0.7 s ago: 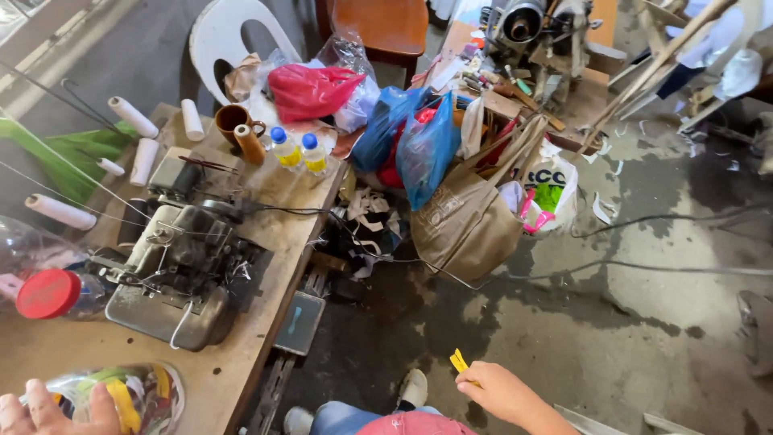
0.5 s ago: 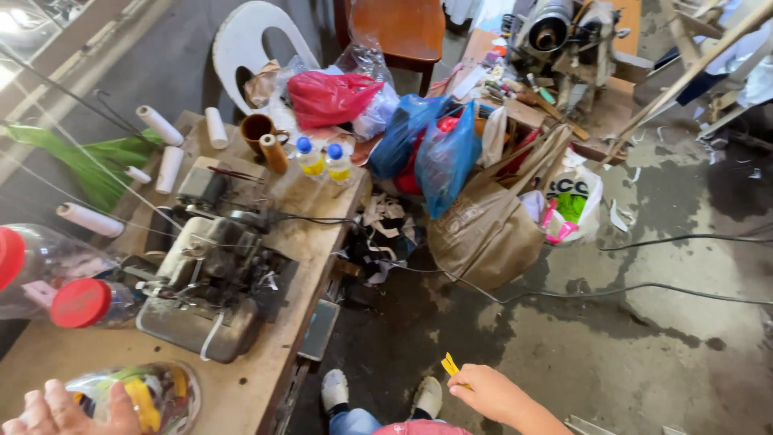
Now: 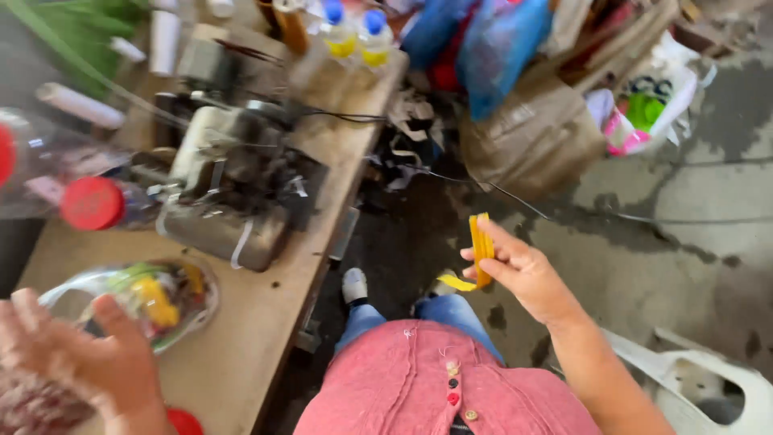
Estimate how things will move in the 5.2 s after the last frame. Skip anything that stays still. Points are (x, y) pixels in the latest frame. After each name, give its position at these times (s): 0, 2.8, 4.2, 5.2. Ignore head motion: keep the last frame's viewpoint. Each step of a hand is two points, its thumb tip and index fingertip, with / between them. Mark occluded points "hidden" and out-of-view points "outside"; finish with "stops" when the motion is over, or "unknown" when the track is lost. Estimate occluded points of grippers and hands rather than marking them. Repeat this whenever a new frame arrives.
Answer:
yellow zipper: (481, 251) (457, 271) (181, 424) hidden
red plastic bag: hidden outside (118, 424) outside
mustard-brown shorts: hidden hidden outside (77, 431)
left hand: (104, 297)/(30, 290) outside outside/(127, 416) outside
right hand: (480, 266)/(476, 226) (450, 288)/(449, 294) outside/(168, 427) (77, 378)/(53, 391)

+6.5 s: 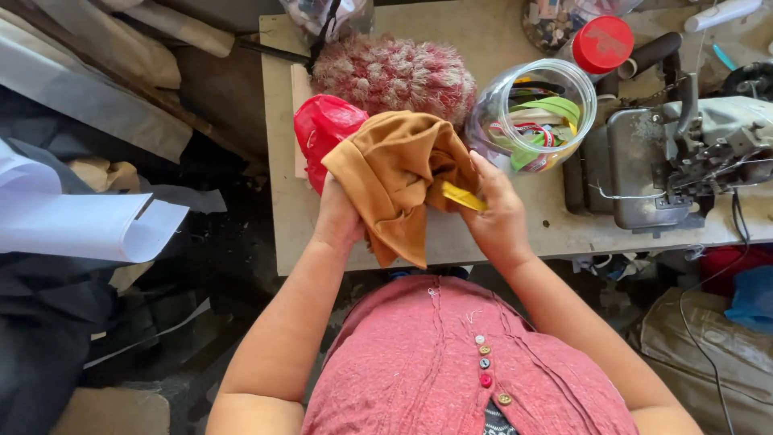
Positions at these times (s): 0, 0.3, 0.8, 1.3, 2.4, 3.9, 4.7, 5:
yellow zipper: (463, 197) (452, 237) (510, 272) (550, 205) (514, 247) (414, 185) (427, 210) (422, 201)
mustard-brown shorts: (399, 175) (411, 178) (389, 198) (409, 190) (426, 200) (407, 196) stops
left hand: (389, 180)/(382, 132) (393, 172)/(383, 134) (347, 143)/(343, 128) (396, 235)/(396, 208) (376, 183)/(370, 176) (359, 184)/(354, 182) (371, 201)/(362, 199) (366, 191)/(358, 187)
right hand: (457, 192)/(479, 151) (431, 244)/(443, 186) (512, 233)/(499, 216) (539, 202)/(530, 210) (498, 258)/(507, 246) (472, 201)/(471, 201) (478, 234)/(479, 237) (502, 206)/(499, 208)

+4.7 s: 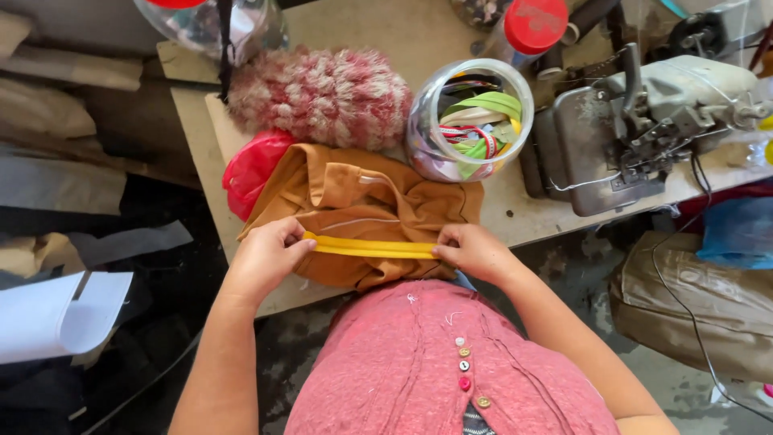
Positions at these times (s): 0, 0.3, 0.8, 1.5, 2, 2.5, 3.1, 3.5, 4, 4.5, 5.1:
yellow zipper: (370, 248) (360, 249) (359, 254) (362, 253) (346, 248) (350, 240) stops
clear plastic jar of zippers: (469, 121) (469, 121) (458, 126) (466, 116) (473, 121) (488, 125) (484, 126) (472, 123) (472, 143) (473, 183) (469, 167)
left hand: (312, 244)/(303, 241) (305, 234)/(296, 230) (314, 234)/(302, 232) (314, 235)/(306, 231) (298, 233)/(290, 233) (296, 232)/(293, 229) (288, 245)/(290, 239) (285, 247)/(255, 229) (455, 166)/(457, 120) (476, 259)/(489, 222) (479, 233)/(468, 190)
right hand: (436, 248)/(438, 249) (445, 234)/(443, 235) (449, 190)/(444, 134) (517, 92)/(486, 102) (540, 100)/(529, 119) (561, 118)/(555, 138) (539, 147)/(519, 151) (491, 151)/(478, 163) (485, 203)/(463, 188) (455, 218)/(447, 186) (479, 237)/(478, 207)

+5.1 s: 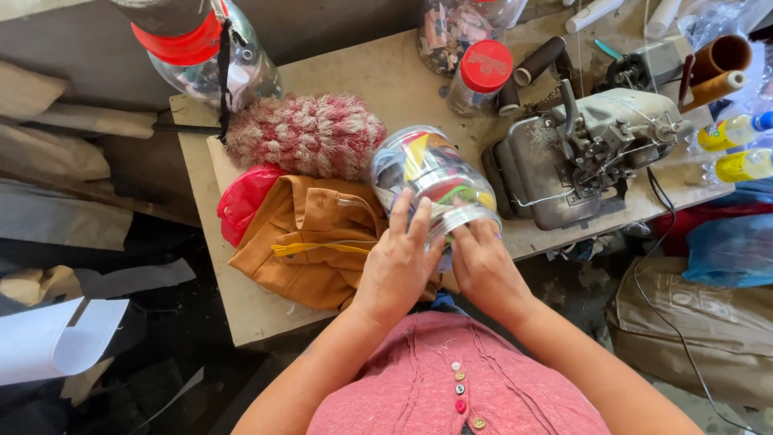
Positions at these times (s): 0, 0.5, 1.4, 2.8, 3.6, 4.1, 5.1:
clear plastic jar of zippers: (432, 184) (430, 166) (415, 153) (430, 146) (423, 143) stops
left hand: (442, 239)/(428, 200) (424, 183)/(405, 155) (389, 138)/(382, 121) (375, 147)/(374, 112) (289, 255)/(285, 257) (303, 252)/(297, 254) (293, 254)/(290, 234)
right hand: (442, 242)/(438, 215) (405, 212)/(417, 207) (389, 172)/(397, 173) (405, 135)/(401, 134) (364, 247)/(361, 238) (337, 240)/(333, 231) (335, 243)/(333, 242)

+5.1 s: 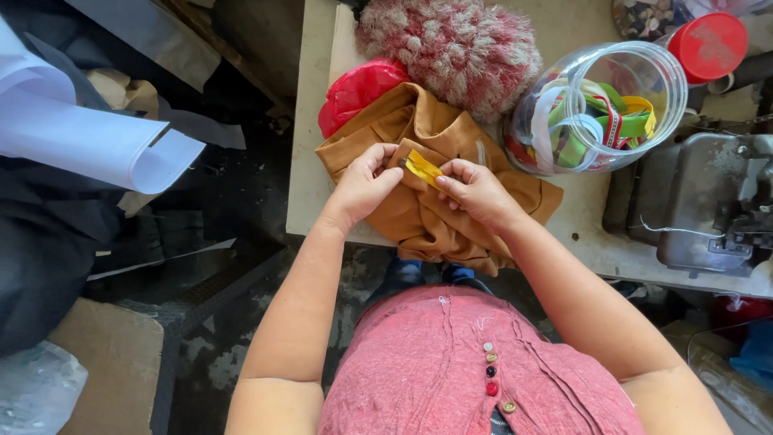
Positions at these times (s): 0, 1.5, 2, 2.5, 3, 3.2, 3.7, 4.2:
yellow zipper: (425, 170) (447, 203) (441, 212) (453, 229) (544, 275) (596, 318) (704, 240) (619, 257)
red plastic bag: (359, 92) (359, 92) (359, 92) (359, 92) (359, 92) (390, 140) (383, 151) (389, 149)
mustard-brown shorts: (435, 181) (451, 191) (437, 193) (430, 206) (497, 239) (503, 241) (606, 266) (582, 279)
left hand: (401, 174)/(405, 151) (400, 175)/(385, 187) (398, 175)/(399, 174) (403, 199)/(400, 195) (448, 186)/(440, 185) (405, 150)/(390, 107) (391, 189)/(407, 169) (407, 243)/(414, 194)
right hand: (437, 180)/(434, 178) (483, 185)/(475, 194) (467, 202)/(464, 212) (474, 248)/(477, 250) (584, 302)/(572, 290) (656, 387)/(658, 346) (714, 312)/(727, 293) (653, 301)/(652, 275)

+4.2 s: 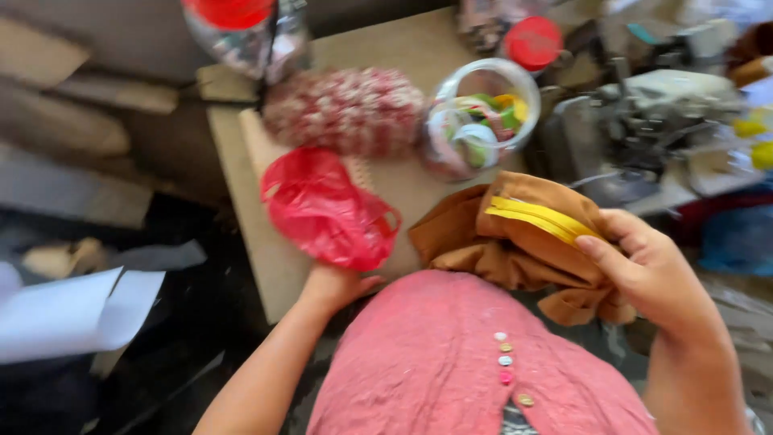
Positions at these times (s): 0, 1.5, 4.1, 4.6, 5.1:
yellow zipper: (543, 217) outside hidden (668, 413) (648, 400)
red plastic bag: (329, 208) (576, 334) hidden (653, 320) (671, 304)
mustard-brown shorts: (525, 248) (571, 401) hidden (582, 380) (568, 357)
clear plastic jar of zippers: (477, 121) (486, 130) (447, 25) (445, 29) (460, 70)
red jar lid: hidden (534, 81) outside outside (518, 25)
left hand: (380, 281)/(368, 236) (554, 114)/(543, 50) outside outside (519, 83)/outside
right hand: (581, 241)/(572, 221) outside/(625, 431) unknown

